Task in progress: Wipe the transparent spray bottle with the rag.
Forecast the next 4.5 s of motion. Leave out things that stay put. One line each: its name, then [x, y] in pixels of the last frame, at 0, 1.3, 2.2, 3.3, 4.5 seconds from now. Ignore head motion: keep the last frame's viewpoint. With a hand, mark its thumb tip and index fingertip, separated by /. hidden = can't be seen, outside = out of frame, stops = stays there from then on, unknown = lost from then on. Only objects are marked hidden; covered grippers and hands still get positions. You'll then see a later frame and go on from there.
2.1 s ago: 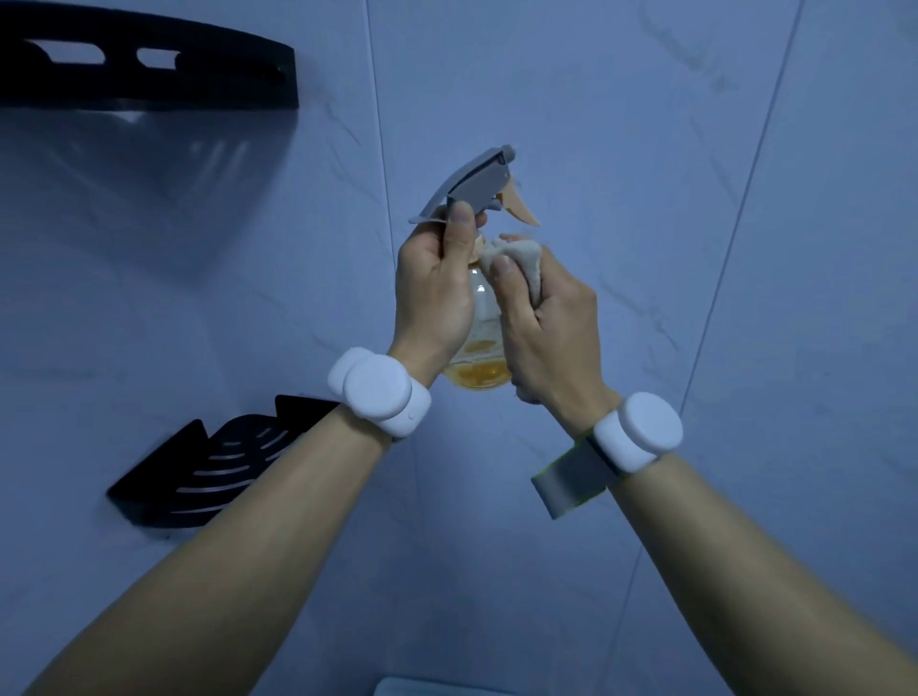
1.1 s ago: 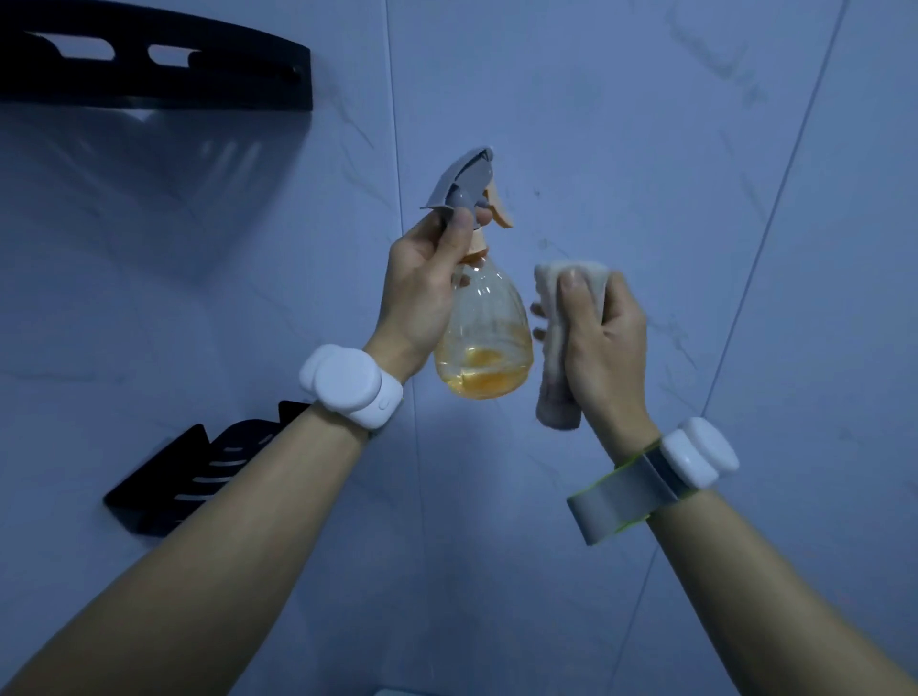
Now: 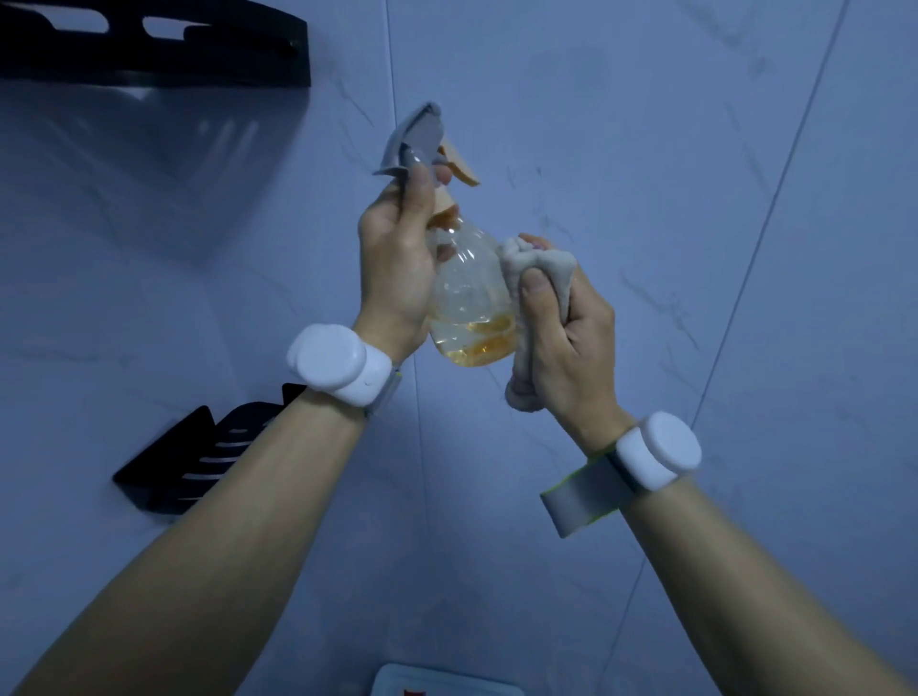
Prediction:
grey-white rag with pink edge: [526, 319] [508, 281] [546, 341] [509, 283] [561, 306]
transparent orange-tinted spray bottle: [465, 265] [466, 281] [479, 270] [478, 287] [488, 285]
left hand: [423, 162]/[457, 184] [449, 180]/[480, 194] [449, 181]/[481, 187] [474, 190]/[495, 205] [474, 196]/[502, 205]
right hand: [529, 272]/[508, 271] [501, 277]/[493, 243] [563, 278]/[539, 295] [508, 240]/[486, 235] [567, 237]/[555, 273]

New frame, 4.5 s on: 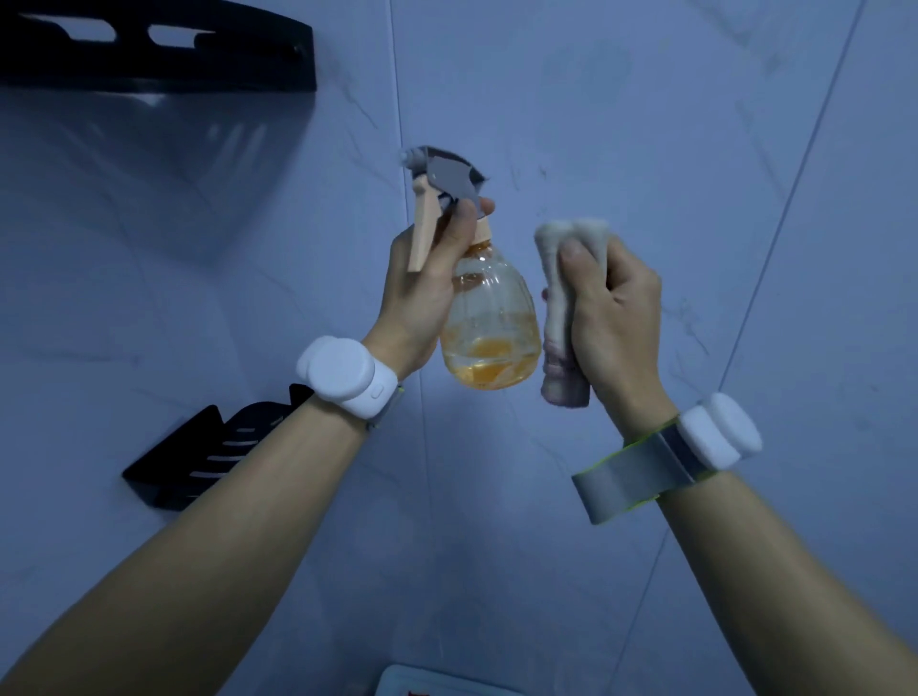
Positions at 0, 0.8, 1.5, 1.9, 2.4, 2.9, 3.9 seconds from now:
grey-white rag with pink edge: [561, 311] [514, 322] [543, 356] [504, 306] [517, 319] [556, 354] [503, 297]
transparent orange-tinted spray bottle: [485, 290] [450, 262] [473, 286] [474, 289] [470, 269] [488, 276] [471, 287]
left hand: [471, 200]/[500, 208] [409, 171]/[432, 187] [449, 201]/[482, 216] [472, 199]/[493, 214] [432, 182]/[454, 200] [474, 196]/[498, 201] [464, 189]/[485, 214]
right hand: [566, 241]/[555, 277] [524, 264]/[503, 253] [547, 288]/[534, 314] [502, 277]/[491, 263] [525, 267]/[500, 253] [566, 288]/[546, 311] [505, 245]/[486, 243]

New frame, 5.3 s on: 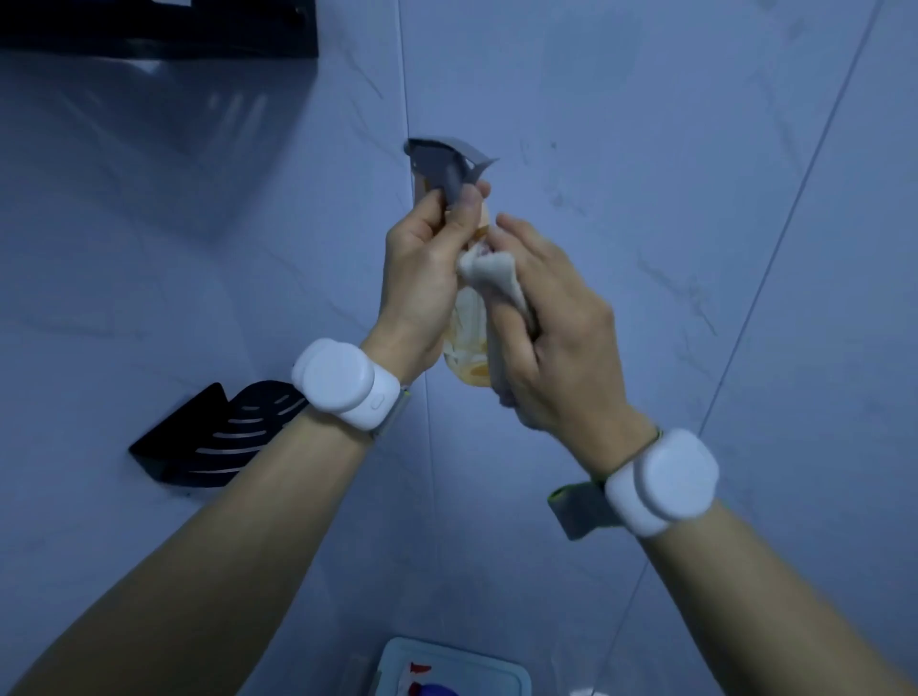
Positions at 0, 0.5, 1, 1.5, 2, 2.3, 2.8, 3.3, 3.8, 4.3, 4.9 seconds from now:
grey-white rag with pink edge: [496, 301] [529, 316] [569, 351] [498, 281] [527, 295] [562, 333] [521, 279] [489, 274] [542, 322] [554, 352] [532, 223]
transparent orange-tinted spray bottle: [466, 294] [468, 247] [500, 270] [473, 285] [475, 264] [491, 272] [489, 271] [468, 267] [472, 258] [493, 299] [492, 347]
left hand: [470, 193]/[492, 201] [414, 149]/[443, 165] [474, 165]/[522, 196] [483, 175]/[490, 221] [430, 166]/[459, 186] [456, 181]/[481, 191] [501, 187]/[502, 203] [485, 184]/[473, 209] [441, 182]/[438, 201] [533, 253]/[523, 253] [536, 305]/[525, 315]
right hand: [504, 281]/[486, 247] [550, 256]/[534, 236] [557, 284]/[576, 316] [505, 272]/[487, 236] [534, 239]/[524, 260] [571, 285]/[574, 310] [525, 239]/[499, 237] [500, 277]/[487, 228] [557, 270]/[550, 288] [553, 307]/[566, 333] [554, 207]/[534, 195]

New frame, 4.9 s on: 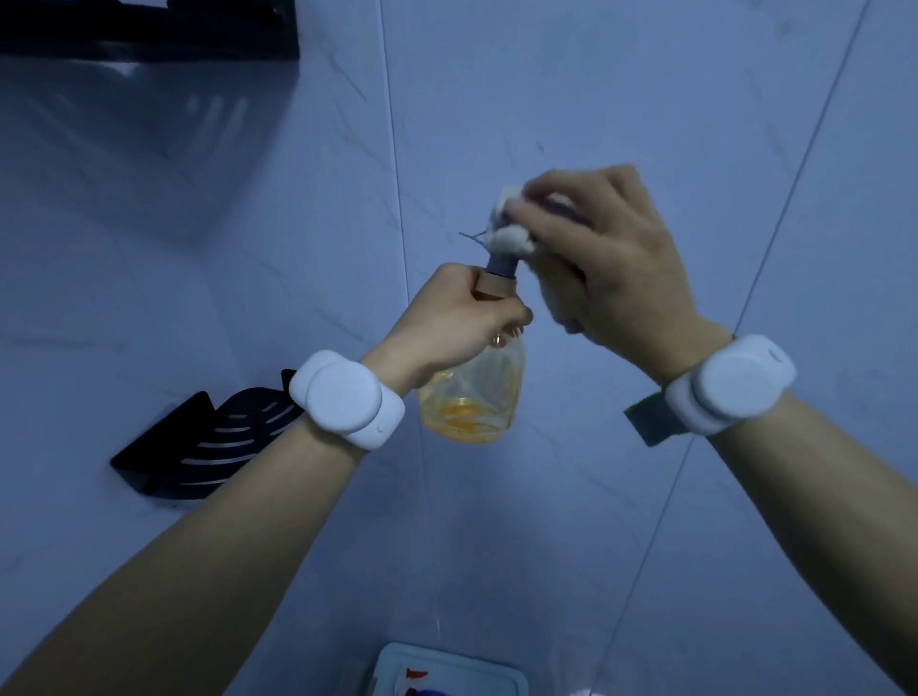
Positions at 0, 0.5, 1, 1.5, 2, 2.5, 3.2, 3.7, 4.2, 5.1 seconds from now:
grey-white rag with pink edge: [516, 230] [499, 256] [487, 259] [512, 290] [572, 306] [545, 329] [538, 276] [508, 253] [499, 285] [525, 305]
transparent orange-tinted spray bottle: [479, 356] [477, 363] [476, 360] [465, 360] [475, 374] [475, 367] [493, 367] [506, 372] [494, 395] [454, 297]
left hand: [523, 313]/[512, 322] [520, 317]/[515, 323] [501, 315]/[494, 305] [499, 315]/[487, 309] [501, 336]/[484, 330] [501, 325]/[488, 333] [494, 301]/[511, 309] [507, 302]/[527, 289] [496, 335]/[506, 347] [424, 237]/[458, 266]
right hand: [539, 213]/[519, 201] [533, 244]/[505, 231] [483, 255]/[463, 226] [511, 244]/[488, 252] [583, 235]/[577, 274] [549, 268]/[562, 305] [540, 225]/[524, 226] [529, 189]/[517, 203] [510, 228]/[494, 225] [538, 238]/[529, 230]

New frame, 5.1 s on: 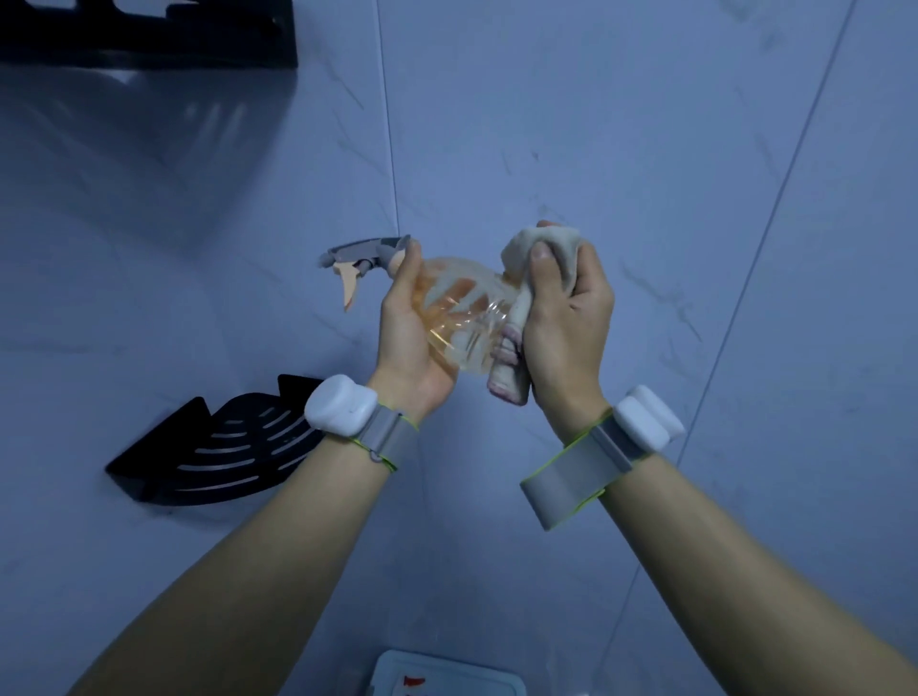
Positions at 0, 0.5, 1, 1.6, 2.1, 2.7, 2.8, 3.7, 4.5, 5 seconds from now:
grey-white rag with pink edge: [522, 309] [508, 241] [526, 263] [541, 249] [527, 285] [545, 279] [511, 294] [512, 339] [504, 571] [510, 692]
transparent orange-tinted spray bottle: [452, 301] [463, 315] [464, 312] [467, 317] [459, 316] [463, 319] [457, 321] [444, 334] [455, 573] [469, 679]
left hand: [422, 242]/[455, 271] [445, 268]/[492, 276] [435, 269]/[481, 278] [446, 268]/[483, 280] [438, 270]/[487, 284] [433, 271]/[466, 280] [439, 279]/[474, 289] [433, 276]/[443, 298] [471, 551]/[462, 554] [481, 666]/[472, 656]
right hand: [535, 242]/[525, 235] [513, 216]/[512, 186] [535, 218]/[529, 202] [552, 205]/[546, 184] [517, 261]/[527, 225] [557, 248]/[541, 233] [518, 267]/[503, 255] [517, 298]/[502, 299] [496, 534]/[495, 538] [502, 656]/[501, 653]

